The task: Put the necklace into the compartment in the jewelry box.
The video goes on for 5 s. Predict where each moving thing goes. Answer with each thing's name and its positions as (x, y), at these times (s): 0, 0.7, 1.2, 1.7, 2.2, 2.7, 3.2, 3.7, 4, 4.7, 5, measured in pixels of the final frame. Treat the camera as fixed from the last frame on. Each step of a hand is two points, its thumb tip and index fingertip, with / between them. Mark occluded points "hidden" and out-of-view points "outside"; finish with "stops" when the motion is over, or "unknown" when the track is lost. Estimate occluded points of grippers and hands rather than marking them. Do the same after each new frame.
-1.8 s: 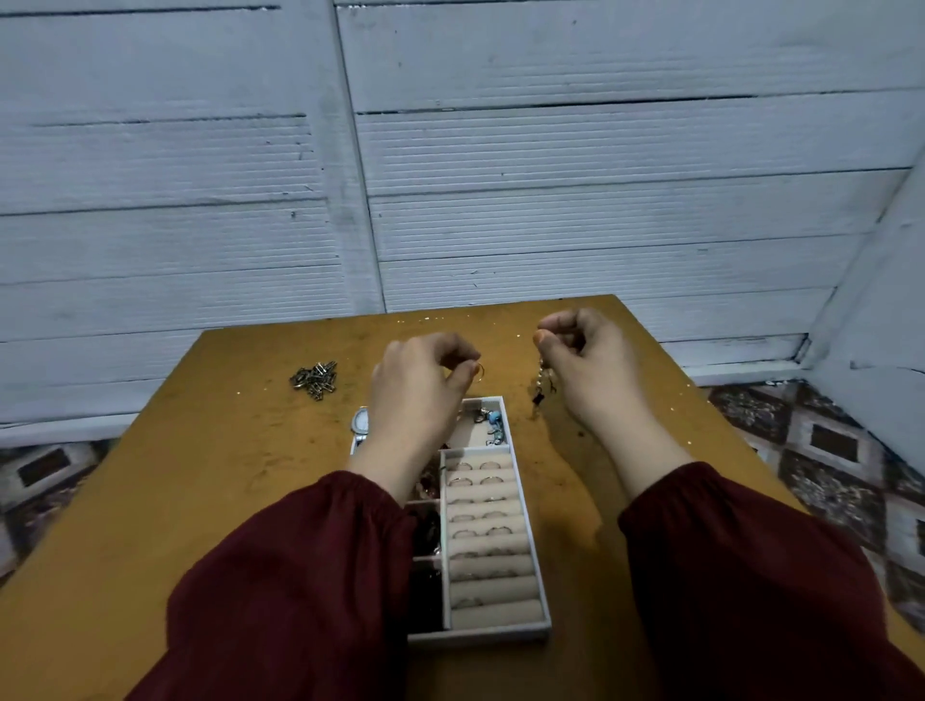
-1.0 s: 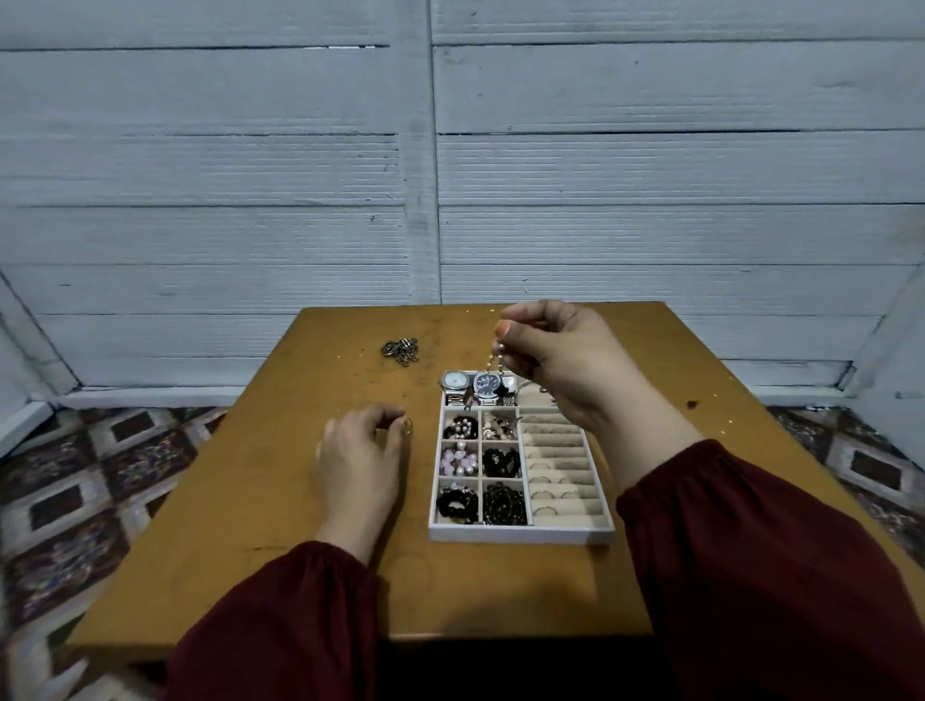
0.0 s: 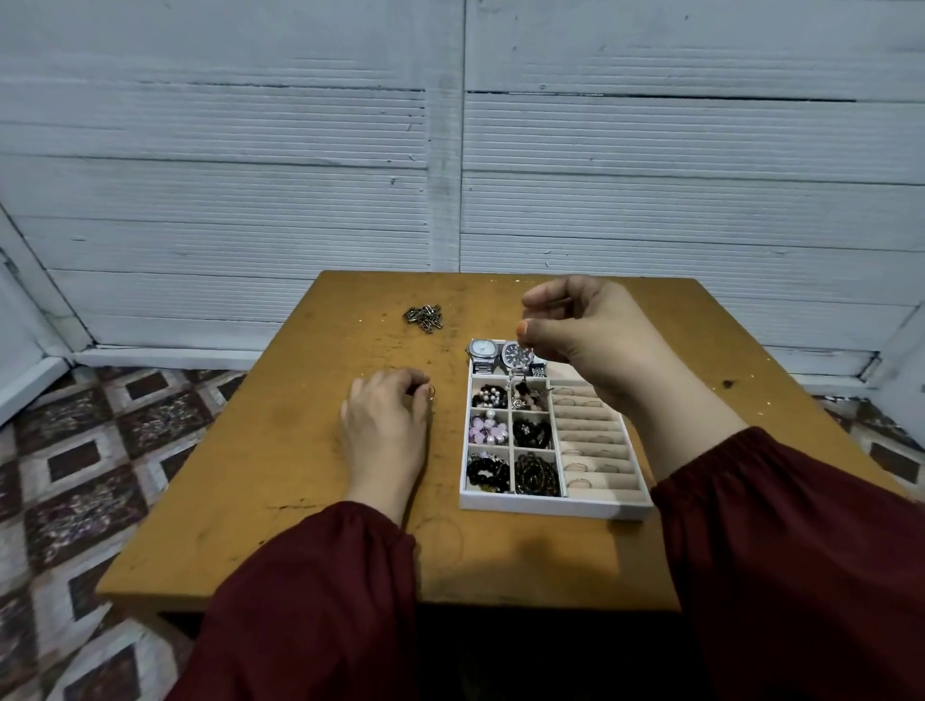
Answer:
pearl bead bracelet: (519, 376) (506, 369) (490, 392) stops
thin gold ring: (432, 392) (432, 392) (432, 393) (433, 394) (457, 389) (601, 449) (612, 480) (617, 484) (615, 484) stops
left hand: (420, 381)/(421, 375) (423, 382)/(422, 377) (422, 381)/(422, 376) (422, 381)/(423, 375) (452, 381)/(454, 375) (605, 441)/(606, 432) (623, 475)/(621, 466) (619, 478)/(626, 476) (619, 477)/(630, 474) (517, 375)/(530, 362) (436, 342)/(437, 331)
right hand: (518, 332)/(525, 306) (505, 333)/(509, 306) (491, 367)/(488, 350) (494, 374)/(482, 364) (615, 413)/(596, 396) (633, 446)/(620, 413) (636, 448)/(623, 414) (636, 448)/(623, 414) (636, 448)/(623, 414) (639, 393)/(625, 380) (534, 330)/(529, 317)

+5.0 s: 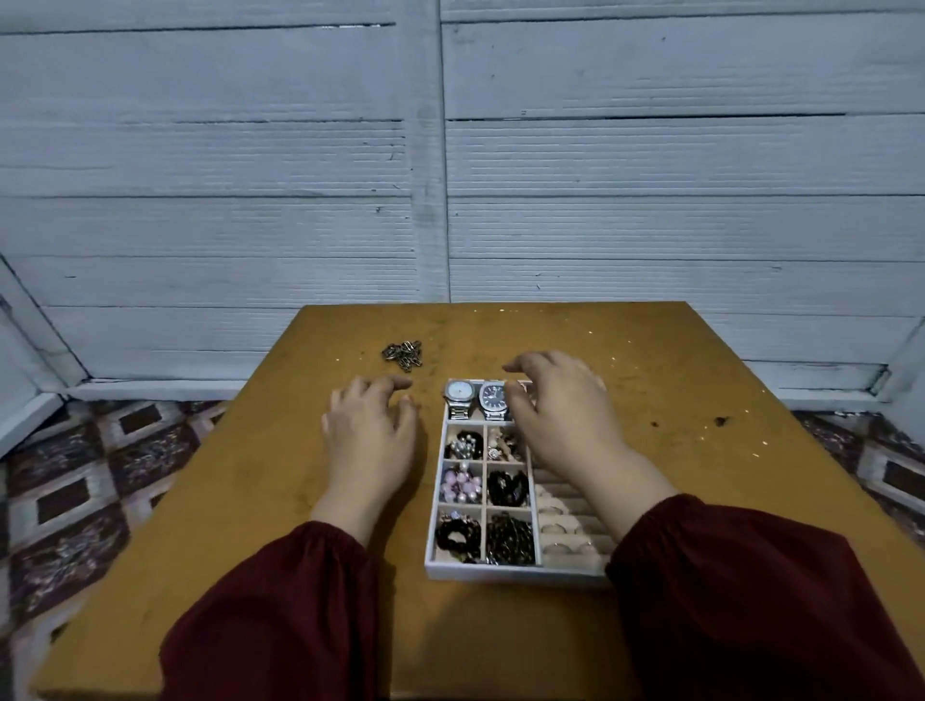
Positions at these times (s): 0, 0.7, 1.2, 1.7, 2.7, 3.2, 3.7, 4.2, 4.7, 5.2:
dark metal chain necklace: (403, 354) (403, 354) (408, 356) (399, 327) (443, 248) (520, 204) (569, 261) (561, 297) (548, 341) (550, 379)
left hand: (405, 390)/(409, 375) (410, 397)/(385, 369) (409, 397)/(385, 368) (408, 395)/(383, 369) (409, 399)/(409, 380) (424, 433)/(415, 396) stops
right hand: (507, 375)/(503, 360) (401, 341)/(402, 326) (411, 334)/(411, 329) (394, 289)/(402, 290) (452, 153)/(457, 163) (545, 97)/(541, 107) (598, 157)/(592, 165) (586, 220)/(581, 224) (571, 272)/(570, 275) (571, 327)/(571, 325)

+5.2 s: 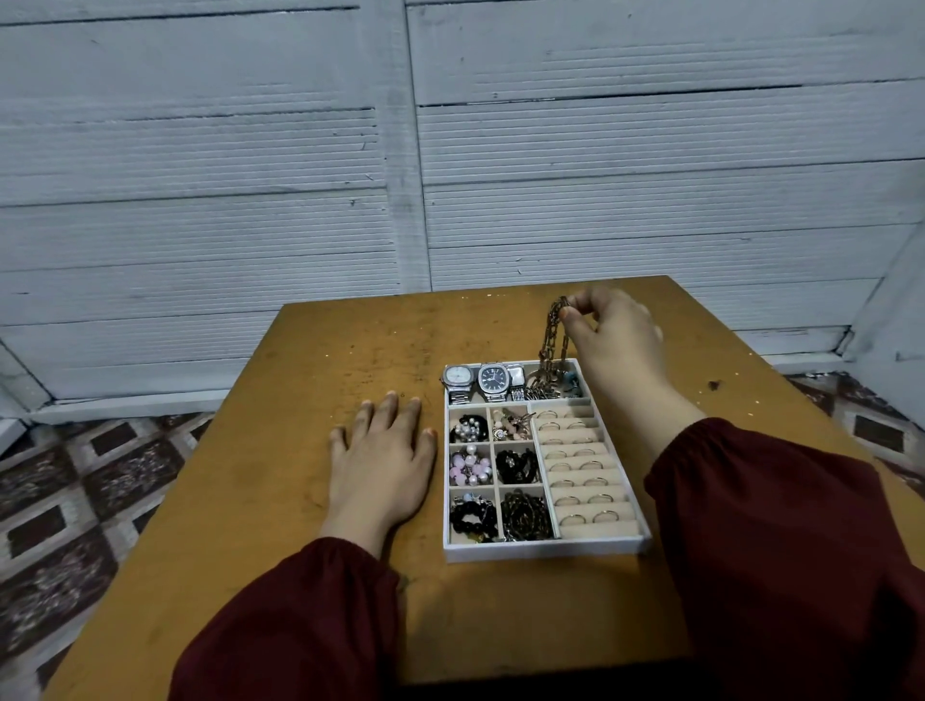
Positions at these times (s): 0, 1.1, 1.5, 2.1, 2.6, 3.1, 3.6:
dark metal chain necklace: (551, 356) (545, 387) (550, 381) stops
white jewelry box: (533, 455) (533, 455) (533, 455) (529, 452) (517, 429) (501, 364) (498, 339)
left hand: (427, 421)/(413, 385) (429, 421)/(414, 387) (426, 421)/(416, 397) (476, 426)/(460, 414) (456, 394)/(439, 386) (438, 336)/(431, 328) (443, 310)/(435, 306)
right hand: (568, 302)/(566, 301) (554, 370)/(558, 366) (585, 375)/(591, 347) (572, 425)/(583, 404) (588, 401)/(576, 385) (556, 328)/(544, 334) (549, 307)/(545, 306)

